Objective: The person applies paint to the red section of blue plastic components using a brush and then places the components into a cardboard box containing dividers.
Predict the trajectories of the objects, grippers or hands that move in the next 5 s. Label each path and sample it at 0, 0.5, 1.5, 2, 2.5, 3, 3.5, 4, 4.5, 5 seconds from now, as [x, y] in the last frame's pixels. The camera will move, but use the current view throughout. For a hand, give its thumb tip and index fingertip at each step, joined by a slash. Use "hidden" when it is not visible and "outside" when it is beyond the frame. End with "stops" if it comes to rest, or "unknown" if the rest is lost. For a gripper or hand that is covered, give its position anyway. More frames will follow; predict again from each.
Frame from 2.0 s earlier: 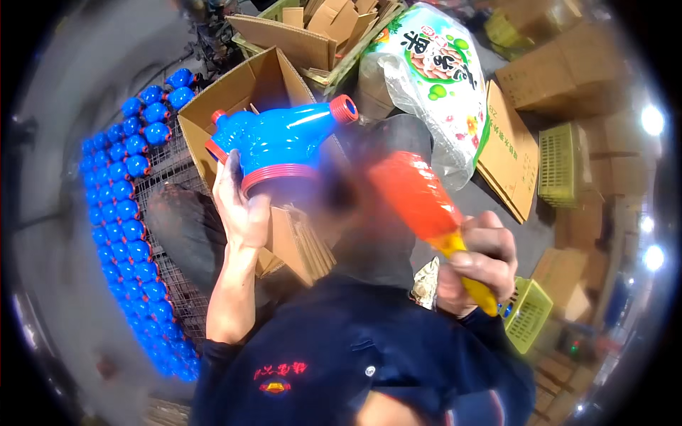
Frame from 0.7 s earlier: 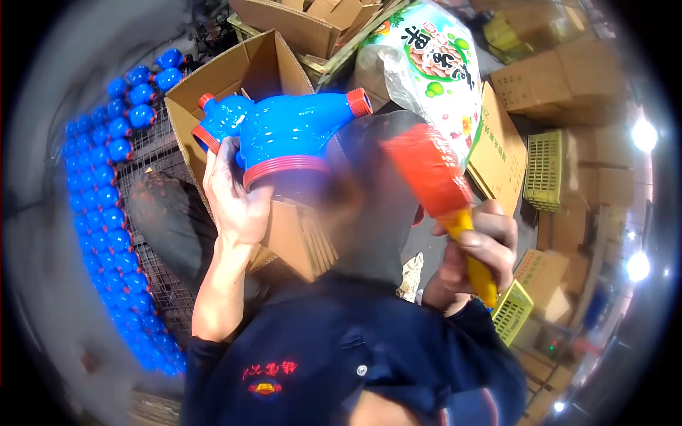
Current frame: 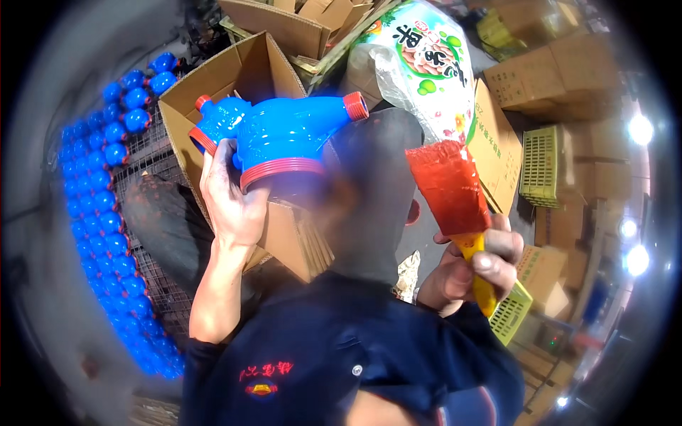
yellow-handled paintbrush: [465, 226] [380, 213] [454, 138] [512, 227] [514, 342] hidden hidden hidden [439, 240] [400, 216]
blue component with red threads: [288, 136] [289, 139] [313, 169] [481, 283] [494, 317] [483, 295] hidden hidden hidden hidden
blue component with red threads: [221, 120] [220, 122] [276, 111] [303, 109] [331, 108] [220, 126] [227, 110] [415, 141] [379, 132] [389, 149]
stack of small cardboard dividers: [293, 242] [294, 244] [284, 263] [277, 226] [252, 156] [297, 186] [339, 213] [375, 237] [327, 220] [352, 239]
left hand: [261, 169]/[246, 144] [260, 175]/[247, 149] [266, 183]/[246, 136] [348, 156]/[348, 104] [316, 124]/[314, 77] [279, 77]/[264, 50] [253, 65]/[239, 48] [422, 145]/[403, 124] [369, 144]/[363, 116] [350, 137]/[370, 156]
right hand: [439, 270]/[467, 253] [380, 229]/[390, 225] [457, 182]/[473, 162] [513, 292]/[530, 293] [517, 334]/[520, 340] [498, 303]/[501, 310] [494, 286]/[498, 292] [500, 301]/[502, 305] [453, 243]/[452, 239] [397, 211]/[398, 209]

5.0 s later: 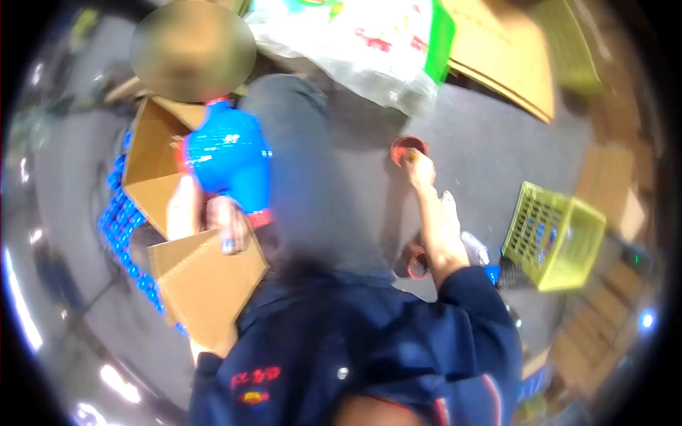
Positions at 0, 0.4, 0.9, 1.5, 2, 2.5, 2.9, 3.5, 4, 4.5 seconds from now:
yellow-handled paintbrush: [410, 155] [449, 159] [485, 133] [290, 226] [266, 221] [436, 202] [405, 170] [410, 153] stops
blue component with red threads: [229, 158] [228, 157] [197, 165] [219, 168] [212, 169] [217, 171] [228, 165] [232, 162] [503, 202] [571, 240]
stack of small cardboard dividers: [208, 285] [207, 290] [166, 271] [223, 321] [221, 326] [218, 325] [217, 315] [206, 316] [386, 314] [284, 262]
left hand: [163, 197]/[198, 191] [171, 194]/[201, 188] [155, 175]/[193, 188] [187, 194]/[217, 182] [183, 189]/[216, 192] [182, 189]/[217, 185] [185, 194]/[213, 191] [185, 193]/[225, 192] [472, 219]/[477, 189] [318, 239]/[304, 230]
right hand: [397, 154]/[399, 151] [444, 157]/[442, 151] [506, 154]/[493, 136] [287, 245]/[275, 259] [258, 239]/[245, 247] [434, 252]/[459, 234] [413, 191]/[430, 182] [401, 158]/[405, 158] [480, 245]/[475, 217] [569, 251]/[564, 246]

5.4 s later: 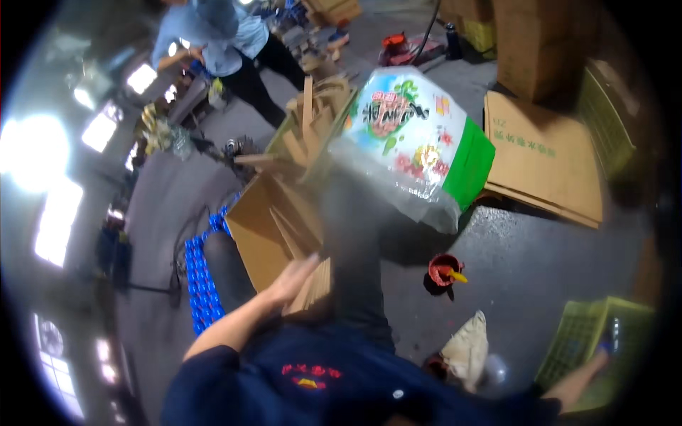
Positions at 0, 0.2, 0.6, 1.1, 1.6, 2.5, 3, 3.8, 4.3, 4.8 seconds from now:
blue component with red threads: [607, 345] [597, 354] hidden hidden hidden hidden hidden hidden hidden hidden
stack of small cardboard dividers: [311, 288] [311, 319] [249, 315] [245, 290] [241, 281] [234, 321] [236, 315] [200, 222] [206, 219] [204, 218]
blue component with red threads: hidden hidden [219, 256] [219, 256] [220, 259] [212, 252] [220, 236] [293, 230] hidden hidden
left hand: [313, 258]/[321, 277] [310, 275]/[316, 298] [229, 287]/[250, 300] [231, 283]/[237, 281] [228, 271]/[236, 267] [228, 302]/[237, 301] [224, 311]/[250, 311] [183, 215]/[199, 202] [201, 212]/[208, 211] [190, 213]/[203, 204]
right hand: [607, 342]/[606, 355] [611, 299]/[619, 308] [266, 188]/[261, 158] [264, 256]/[263, 245] [280, 262]/[276, 239] [236, 235]/[234, 248] [250, 218]/[235, 231] [302, 239]/[306, 234] [277, 221]/[285, 223] [303, 232]/[301, 226]

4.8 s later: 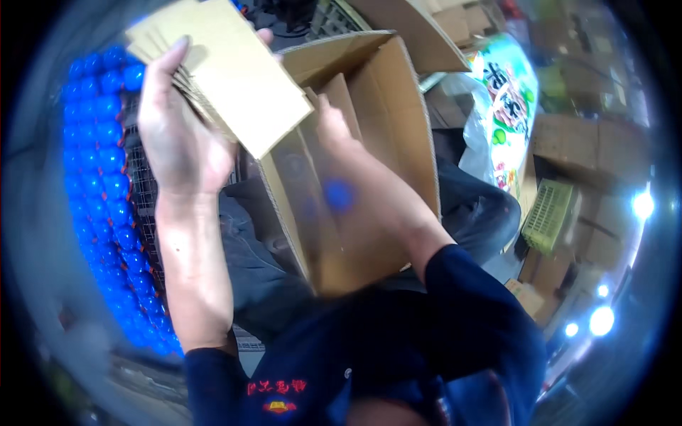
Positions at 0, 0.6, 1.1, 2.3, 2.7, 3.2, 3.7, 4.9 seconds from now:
stack of small cardboard dividers: [224, 75] [244, 74] [146, 169] [234, 349] [286, 327] [147, 259] [163, 99] [260, 334]
blue component with red threads: [135, 77] [135, 77] [135, 77] [219, 300] [317, 306] [284, 136] hidden [282, 127]
blue component with red threads: [112, 82] [112, 82] [112, 82] [112, 82] [112, 82] [112, 82] [112, 82] [243, 229]
left hand: [176, 42]/[227, 18] [258, 46]/[251, 31] [127, 163]/[133, 146] [226, 310]/[256, 318] [281, 284]/[307, 285] [113, 204]/[125, 185] [149, 85]/[159, 87] [251, 300]/[274, 280]
right hand: [324, 123]/[322, 110] [346, 62]/[342, 45] [341, 116]/[344, 110] [238, 219]/[195, 229] [369, 235]/[290, 219] [284, 113]/[293, 106] [275, 126]/[274, 118] [327, 230]/[237, 247]

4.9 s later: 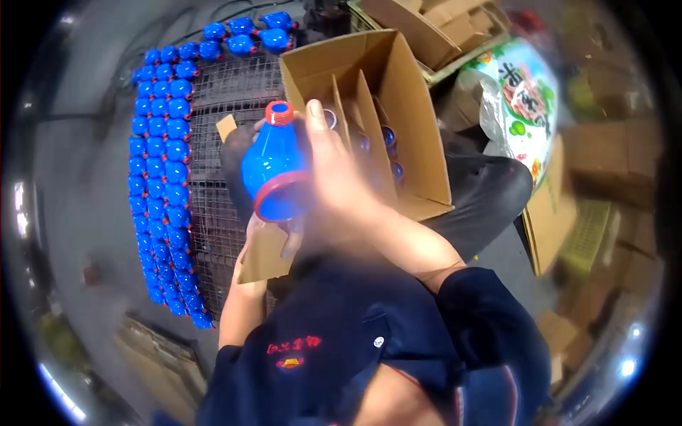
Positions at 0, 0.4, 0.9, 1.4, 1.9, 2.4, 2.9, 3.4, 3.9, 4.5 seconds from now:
stack of small cardboard dividers: [266, 253] [260, 230] [253, 101] [245, 92] [197, 221] [275, 246] [353, 209] [357, 114] [356, 129] [272, 61]
blue component with red threads: [277, 165] [372, 129] [363, 122] [357, 118] stops
blue component with red threads: [276, 39] [276, 39] [276, 39] [262, 49] [215, 121] [299, 168] [448, 181] [457, 127] [373, 103] [384, 128]
left hand: [267, 215]/[292, 207] [248, 147]/[246, 122] [257, 75]/[269, 73] [245, 72]/[255, 77] [197, 175]/[217, 189] [268, 193]/[305, 196] [381, 157]/[382, 144] [380, 139]/[377, 138] [393, 148]/[391, 147] [297, 38]/[306, 44]
right hand: [316, 99]/[265, 126] [385, 83]/[374, 89] [353, 107]/[358, 102] [335, 119]/[340, 115] [263, 75]/[231, 92] [341, 128]/[295, 134] [493, 149]/[466, 138] [475, 116]/[472, 107] [367, 98]/[376, 92] [373, 107]/[372, 108]

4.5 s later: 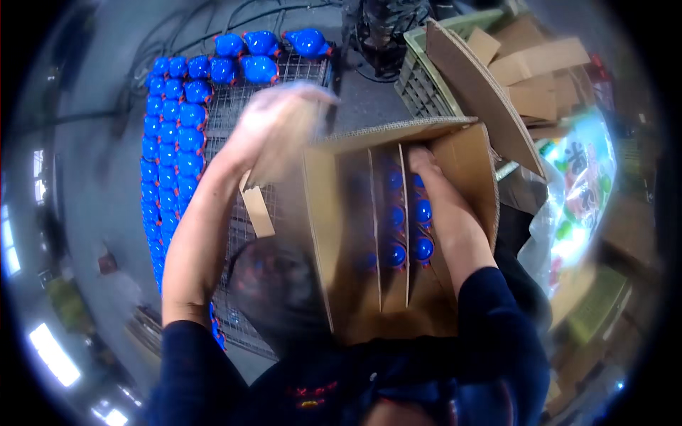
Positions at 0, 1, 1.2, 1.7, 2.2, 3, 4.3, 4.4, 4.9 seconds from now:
stack of small cardboard dividers: [286, 144] [264, 189] [241, 97] [236, 112] [224, 327] [253, 327] [250, 164] [282, 129] [294, 98]
blue component with red threads: [259, 69] [438, 176] [437, 202] [444, 234] [447, 283] [384, 246] [411, 242] [407, 250] [397, 245]
blue component with red threads: [261, 43] [261, 43] [261, 43] [245, 69] [195, 293] [219, 272] [366, 267] stops
blue component with red threads: [307, 43] [307, 43] [307, 43] [307, 43] [307, 43] [307, 43] [307, 43] [307, 43] [291, 56]
left hand: [322, 111]/[335, 112] [268, 113]/[293, 127] [246, 72]/[258, 71] [225, 85]/[233, 83] [212, 295]/[216, 294] [244, 308]/[246, 297] [259, 119]/[278, 115] [285, 96]/[298, 97] [306, 70]/[315, 70]
right hand: [410, 155]/[409, 154] [497, 160]/[436, 135] [500, 178]/[449, 158] [510, 195]/[431, 161] [525, 257]/[425, 301] [396, 237]/[369, 231] [416, 218]/[410, 216] [410, 227]/[411, 224] [395, 247]/[405, 242]

